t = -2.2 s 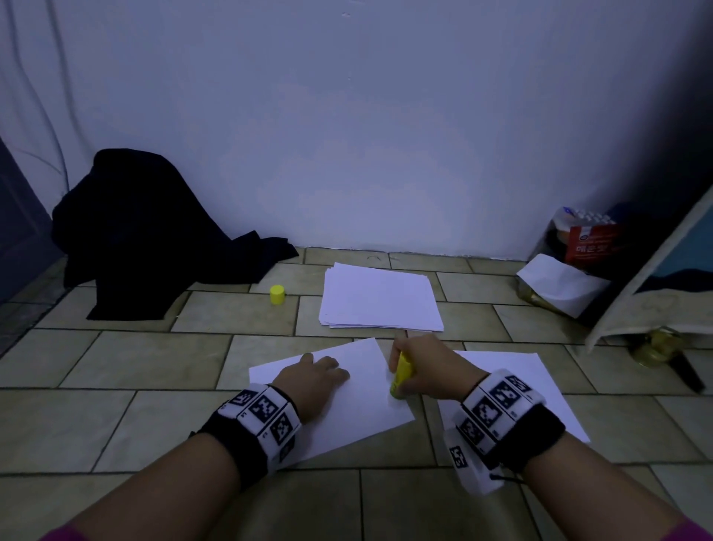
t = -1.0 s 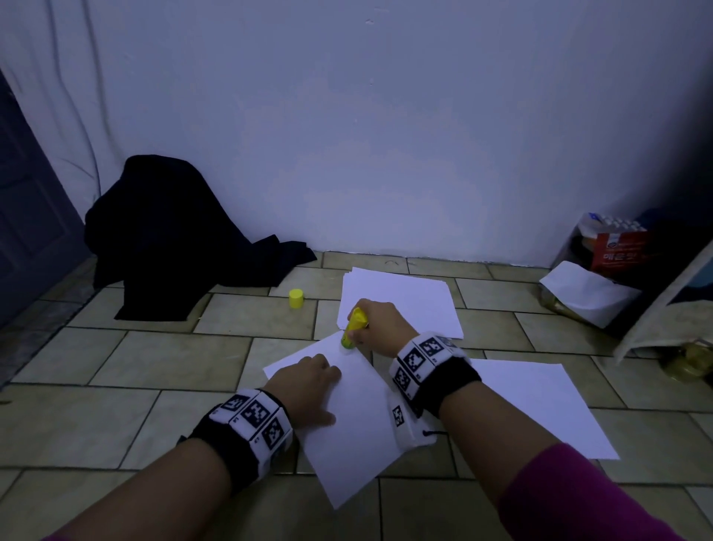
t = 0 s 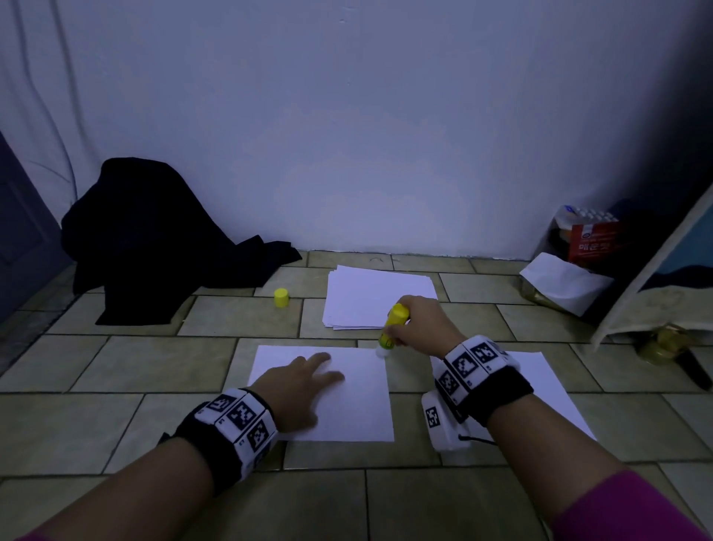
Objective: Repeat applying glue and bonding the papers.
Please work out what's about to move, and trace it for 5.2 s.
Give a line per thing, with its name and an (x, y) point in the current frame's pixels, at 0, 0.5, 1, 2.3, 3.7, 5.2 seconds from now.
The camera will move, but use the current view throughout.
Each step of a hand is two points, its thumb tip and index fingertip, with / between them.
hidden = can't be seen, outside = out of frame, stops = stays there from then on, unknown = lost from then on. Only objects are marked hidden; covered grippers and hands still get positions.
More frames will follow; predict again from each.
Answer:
yellow glue stick: (392, 328) (355, 323) (390, 360) (370, 349) (290, 306) (289, 307)
white paper sheet: (323, 393) (316, 399) (319, 402) (346, 404) (326, 381) (326, 381)
white paper sheet: (529, 393) (529, 393) (529, 393) (529, 393) (529, 393) (504, 371)
left hand: (321, 415)/(344, 367) (326, 416)/(333, 370) (323, 417)/(346, 369) (307, 389)/(312, 357) (291, 397)/(294, 356) (318, 430)/(311, 359)
right hand: (388, 328)/(394, 320) (355, 328)/(356, 313) (386, 362)/(392, 352) (370, 357)/(370, 341) (293, 318)/(293, 302) (470, 374)/(477, 358)

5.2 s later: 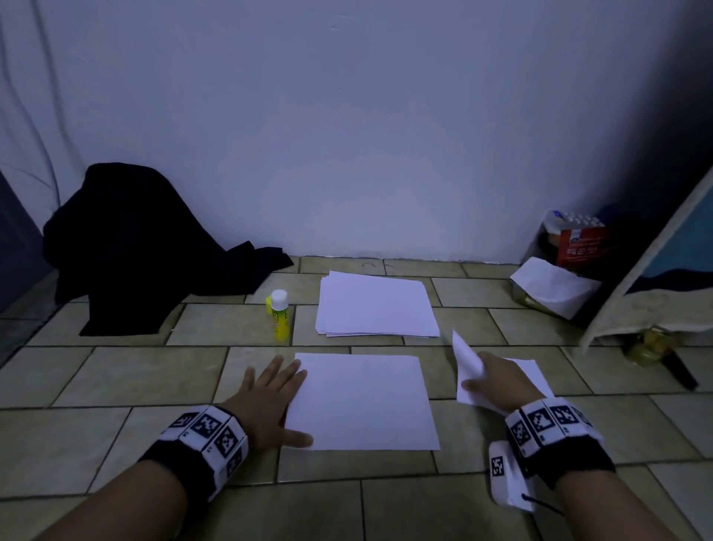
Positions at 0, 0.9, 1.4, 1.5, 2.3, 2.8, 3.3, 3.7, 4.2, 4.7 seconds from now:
white paper sheet: (498, 377) (373, 388) (372, 389) (372, 389) (373, 393) (372, 396) (371, 396) (371, 396) (364, 398) (357, 410)
left hand: (312, 440)/(304, 368) (333, 435)/(310, 367) (333, 436)/(307, 367) (341, 437)/(307, 367) (341, 434)/(309, 369) (311, 437)/(299, 361) (299, 438)/(308, 361) (320, 429)/(315, 358) (318, 433)/(309, 359) (328, 403)/(312, 369)
right hand: (464, 379)/(471, 363) (338, 373)/(353, 351) (334, 383)/(347, 358) (336, 383)/(347, 358) (323, 403)/(334, 364) (324, 413)/(332, 369) (336, 417)/(334, 370) (338, 414)/(337, 374) (359, 420)/(369, 350) (391, 414)/(398, 368)

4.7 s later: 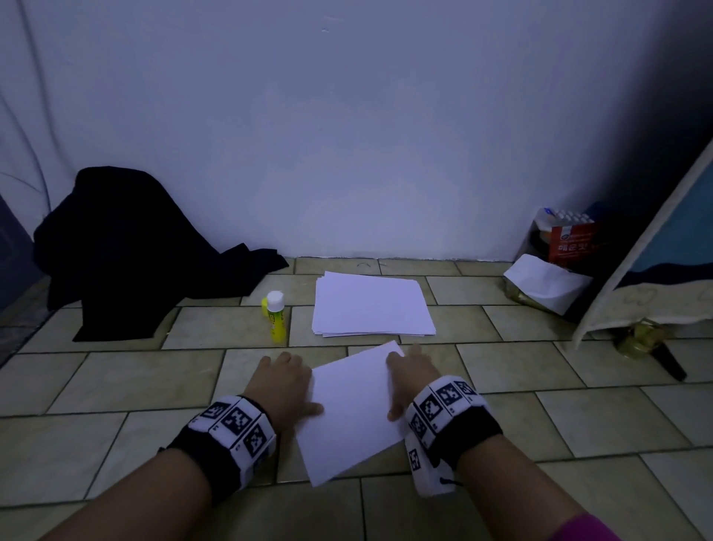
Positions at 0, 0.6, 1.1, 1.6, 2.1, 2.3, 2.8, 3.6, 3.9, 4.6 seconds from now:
white paper sheet: (354, 409) (359, 426) (364, 427) (365, 399) (357, 408) (356, 421) (362, 429) (371, 398) (361, 401) (365, 399)
left hand: (326, 403)/(309, 370) (334, 440)/(315, 362) (337, 431)/(317, 366) (319, 432)/(311, 362) (324, 403)/(309, 377) (323, 413)/(328, 384) (328, 448)/(327, 364) (321, 424)/(325, 369) (319, 449)/(305, 358) (314, 447)/(304, 355)
right hand: (389, 412)/(395, 366) (326, 403)/(321, 361) (363, 399)/(371, 348) (331, 405)/(329, 360) (387, 395)/(404, 351) (385, 382)/(387, 368) (334, 416)/(334, 360) (354, 398)/(346, 367) (356, 421)/(355, 357) (395, 413)/(407, 329)

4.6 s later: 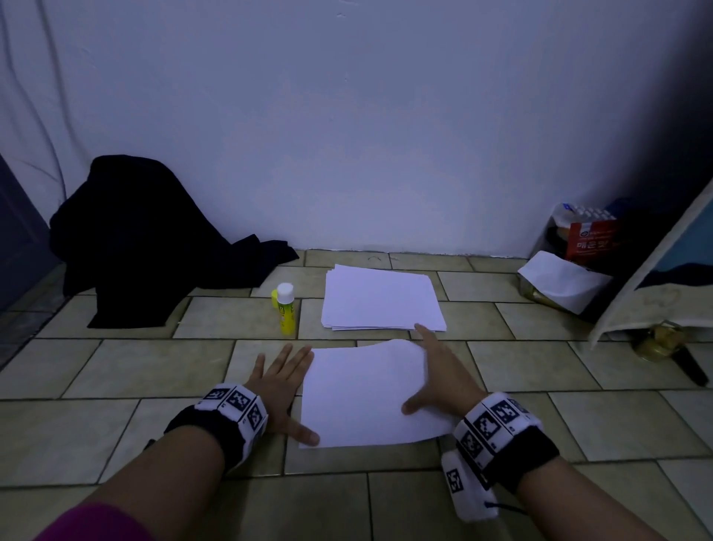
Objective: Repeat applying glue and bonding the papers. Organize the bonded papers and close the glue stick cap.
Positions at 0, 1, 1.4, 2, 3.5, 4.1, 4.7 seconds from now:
white paper sheet: (373, 394) (390, 318) (406, 281) (399, 290) (381, 299) stops
right hand: (403, 408)/(418, 325) (422, 315)/(410, 294) (433, 294)/(431, 279) (428, 309)/(447, 275) (405, 309)/(444, 286) (405, 304)/(429, 293) (412, 299)/(436, 274)

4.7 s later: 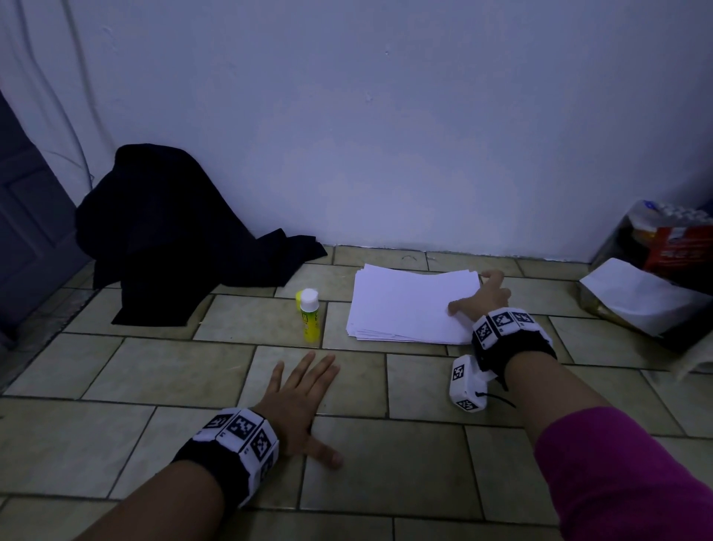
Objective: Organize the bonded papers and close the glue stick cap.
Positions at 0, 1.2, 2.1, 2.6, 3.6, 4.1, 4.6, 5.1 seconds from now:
stack of white papers: (413, 307) (422, 399) (383, 396) (382, 403) (383, 394) (381, 382) stops
left hand: (343, 466)/(340, 360) (353, 429)/(361, 376) (341, 389)/(336, 387) (335, 401)/(339, 385) (314, 383)/(328, 336) (317, 392)/(328, 413) (315, 405)/(330, 428) (307, 410)/(324, 401)
right hand: (451, 310)/(481, 281) (472, 396)/(450, 355) (433, 395)/(422, 387) (432, 393)/(423, 388) (434, 382)/(424, 383) (436, 382)/(427, 389) (434, 401)/(424, 411) (449, 402)/(428, 379)

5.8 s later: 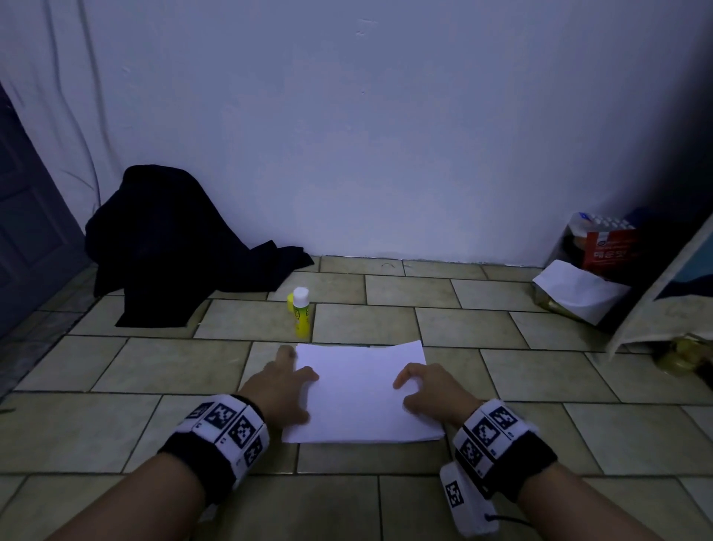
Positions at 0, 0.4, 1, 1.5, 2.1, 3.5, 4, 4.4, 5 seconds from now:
yellow glue stick: (302, 312) (302, 312) (302, 312) (302, 312) (302, 301) (327, 301) (328, 298) stops
left hand: (311, 413)/(318, 370) (340, 407)/(326, 366) (339, 411)/(329, 361) (270, 313)/(276, 302) (305, 320)/(301, 309) (329, 312)/(315, 272) (330, 307)/(317, 270) (329, 302)/(314, 269) (326, 306)/(307, 275)
right hand: (408, 401)/(395, 390) (384, 394)/(397, 366) (351, 400)/(380, 358) (349, 402)/(379, 360) (348, 401)/(374, 357) (340, 334)/(345, 332) (357, 310)/(339, 324) (352, 311)/(346, 317) (330, 337)/(348, 321)

